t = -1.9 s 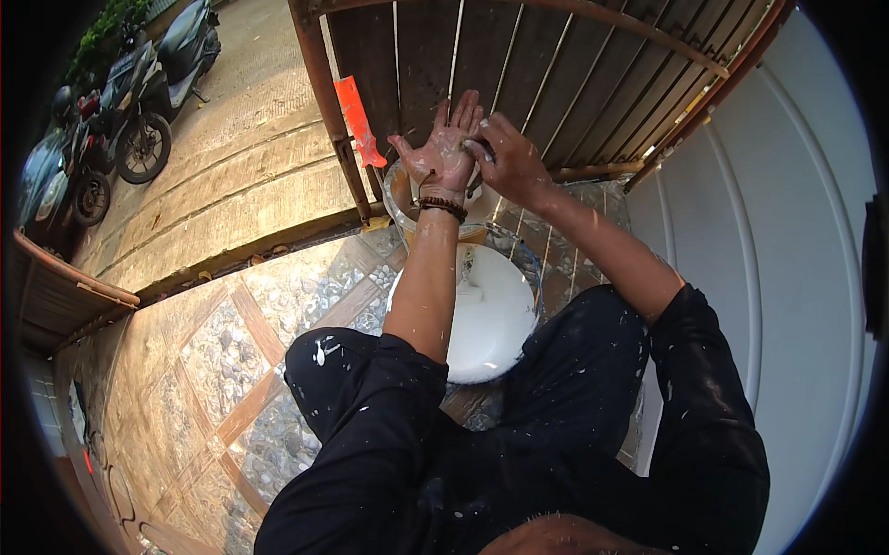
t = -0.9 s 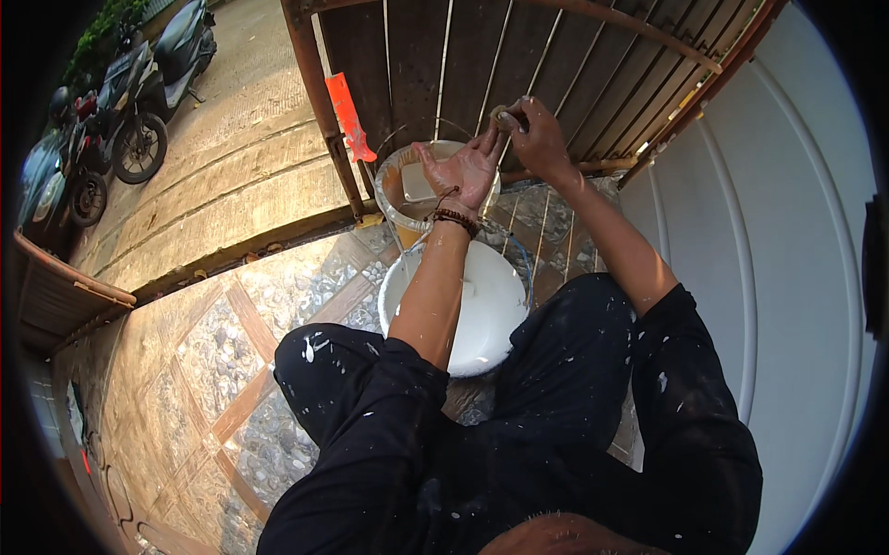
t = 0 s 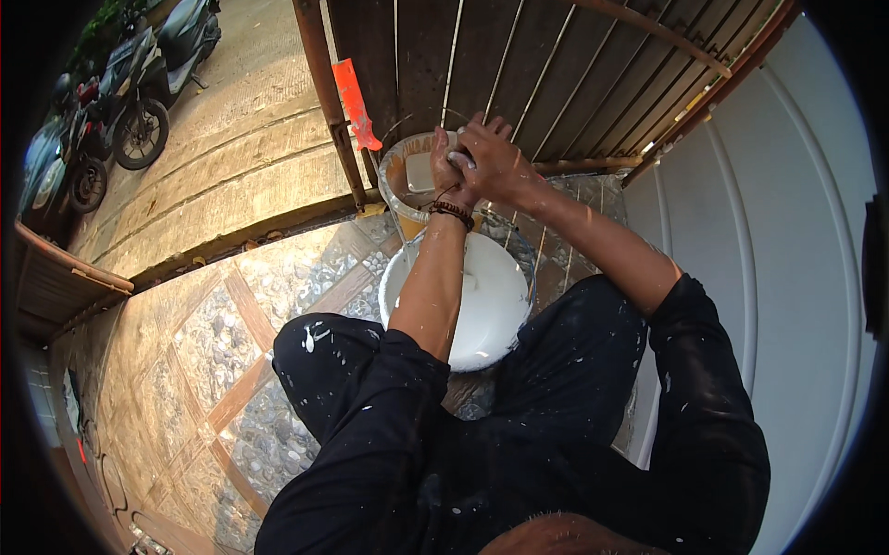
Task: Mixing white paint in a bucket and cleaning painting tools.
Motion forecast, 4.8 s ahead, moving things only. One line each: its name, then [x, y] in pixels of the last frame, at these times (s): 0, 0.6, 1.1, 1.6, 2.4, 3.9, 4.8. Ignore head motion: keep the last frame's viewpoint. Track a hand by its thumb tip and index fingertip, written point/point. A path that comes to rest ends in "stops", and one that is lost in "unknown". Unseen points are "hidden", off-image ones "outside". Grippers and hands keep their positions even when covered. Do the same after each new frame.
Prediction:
small worn scouring pad: [456, 153] [454, 123] [463, 140] [487, 112] [453, 137] [511, 109] [519, 97]
left hand: [402, 129]/[469, 102] [456, 114]/[500, 105] [440, 119]/[492, 107] [478, 124]/[495, 124] [434, 105]/[483, 98] [521, 140]/[511, 128] [439, 110]/[450, 136]
right hand: [495, 119]/[505, 116] [461, 128]/[469, 119] [461, 135]/[467, 128] [480, 123]/[487, 117] [454, 130]/[463, 125] [539, 99]/[544, 94] [484, 118]/[495, 117]

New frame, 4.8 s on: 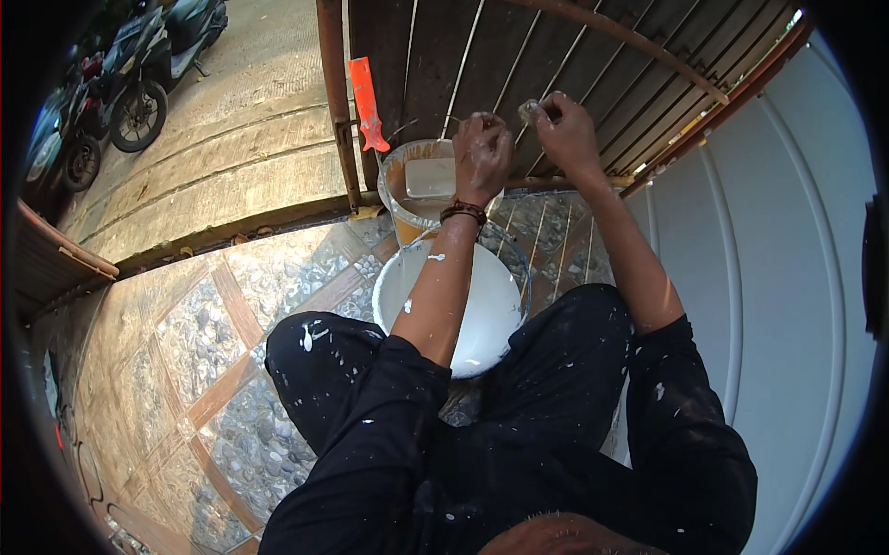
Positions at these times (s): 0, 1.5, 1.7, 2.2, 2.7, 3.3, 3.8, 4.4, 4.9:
small worn scouring pad: [529, 111] [513, 167] [509, 168] [516, 151] [513, 153] [498, 180] [497, 184] [501, 210] [512, 169]
left hand: [449, 117]/[458, 143] [529, 194]/[536, 162] [529, 191]/[533, 154] [522, 179]/[535, 139] [533, 184]/[538, 152] [529, 222]/[528, 200] [541, 242]/[523, 203] [547, 236]/[532, 203] [543, 229]/[537, 201]
right hand: [493, 128]/[504, 129] [524, 169]/[522, 159] [515, 171]/[517, 164] [522, 131]/[528, 126] [510, 157]/[512, 149] [503, 194]/[503, 190] [499, 190]/[503, 182] [503, 206]/[502, 198] [506, 197]/[507, 185]

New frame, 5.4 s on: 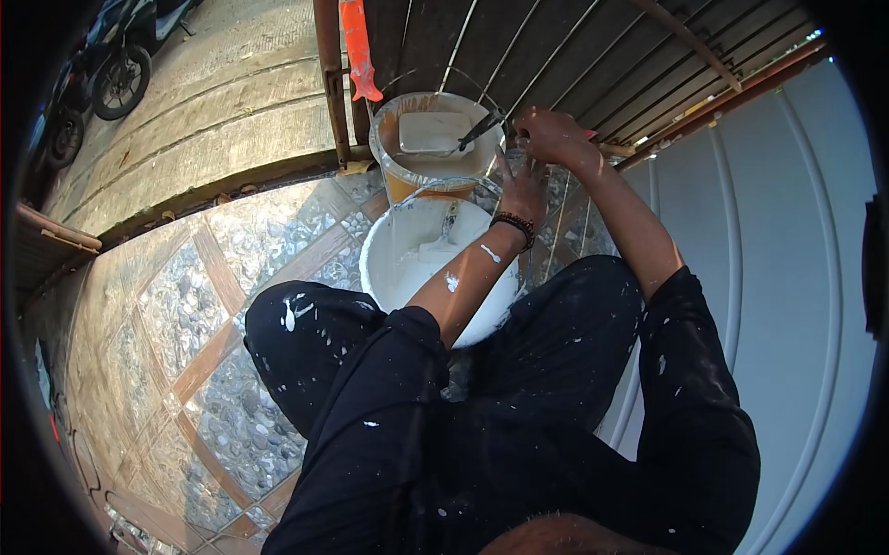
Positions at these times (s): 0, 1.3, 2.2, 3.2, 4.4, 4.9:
small worn scouring pad: [520, 137] [521, 142] [531, 140] [535, 124] [529, 138] [496, 176]
left hand: [545, 200]/[549, 164] [541, 188]/[552, 163] [548, 195]/[569, 186] [544, 197]/[567, 194] [523, 176]/[542, 140] [520, 178]/[534, 148]
right hand: [516, 148]/[519, 141] [522, 146]/[525, 136] [532, 138]/[531, 127] [530, 154]/[532, 145] [538, 140]/[541, 133] [527, 148]/[530, 142]

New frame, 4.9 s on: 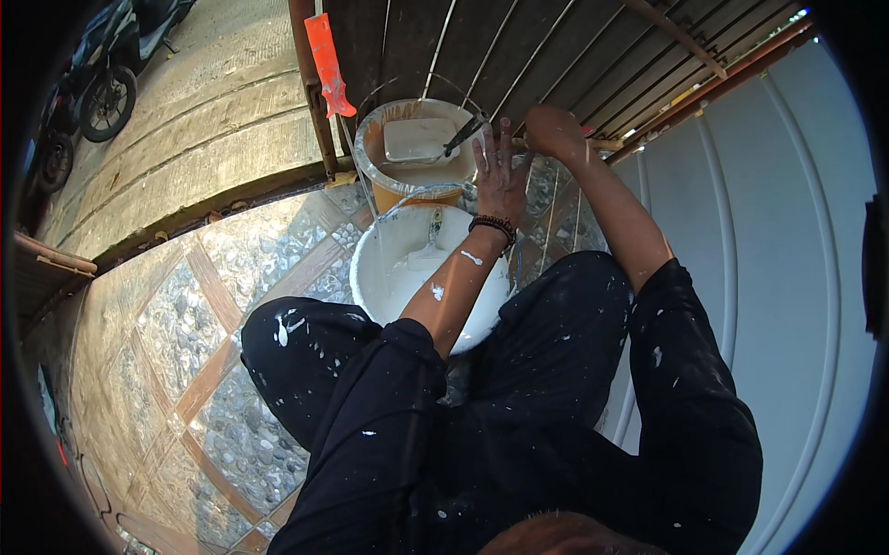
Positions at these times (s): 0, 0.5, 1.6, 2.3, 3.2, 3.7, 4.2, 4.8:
small worn scouring pad: [482, 180] [445, 230] [414, 266] [414, 269] [426, 231] [452, 111] hidden hidden
left hand: [507, 180]/[520, 149] [497, 160]/[489, 130] [465, 152]/[453, 125] [466, 139]/[449, 115] [463, 142]/[444, 123] [462, 135]/[444, 118] [458, 60]/[466, 87] [381, 155]/[373, 156]
right hand: [513, 150]/[516, 143] [477, 161]/[486, 154] [422, 219]/[427, 207] [428, 263]/[430, 247] [424, 258]/[428, 241] [436, 259]/[439, 242] [461, 71]/[455, 74] [406, 208]/[409, 206]

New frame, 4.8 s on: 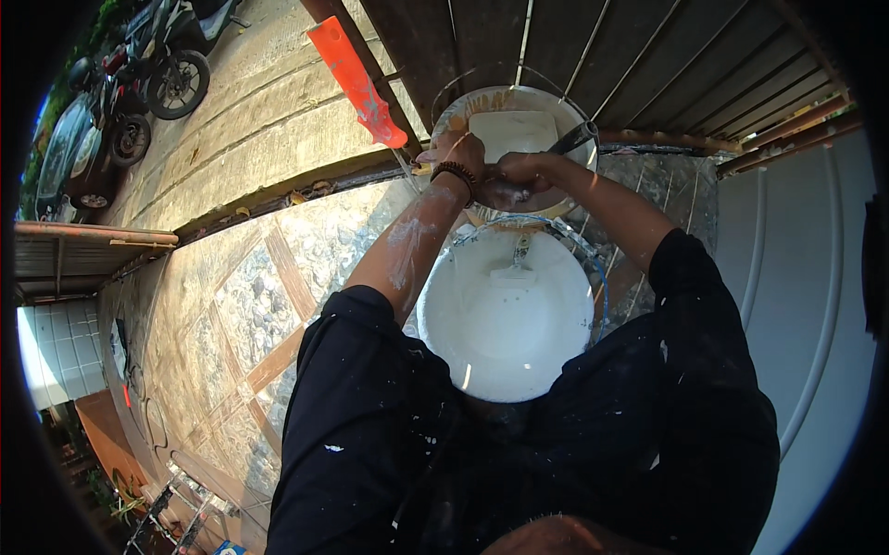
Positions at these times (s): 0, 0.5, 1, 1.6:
left hand: [465, 154]/[457, 154] [491, 149]/[483, 145] [478, 136]/[470, 136] [470, 149]/[460, 147]
right hand: [499, 204]/[503, 200] [505, 139]/[477, 159] [482, 183]/[481, 145] [483, 200]/[491, 205]

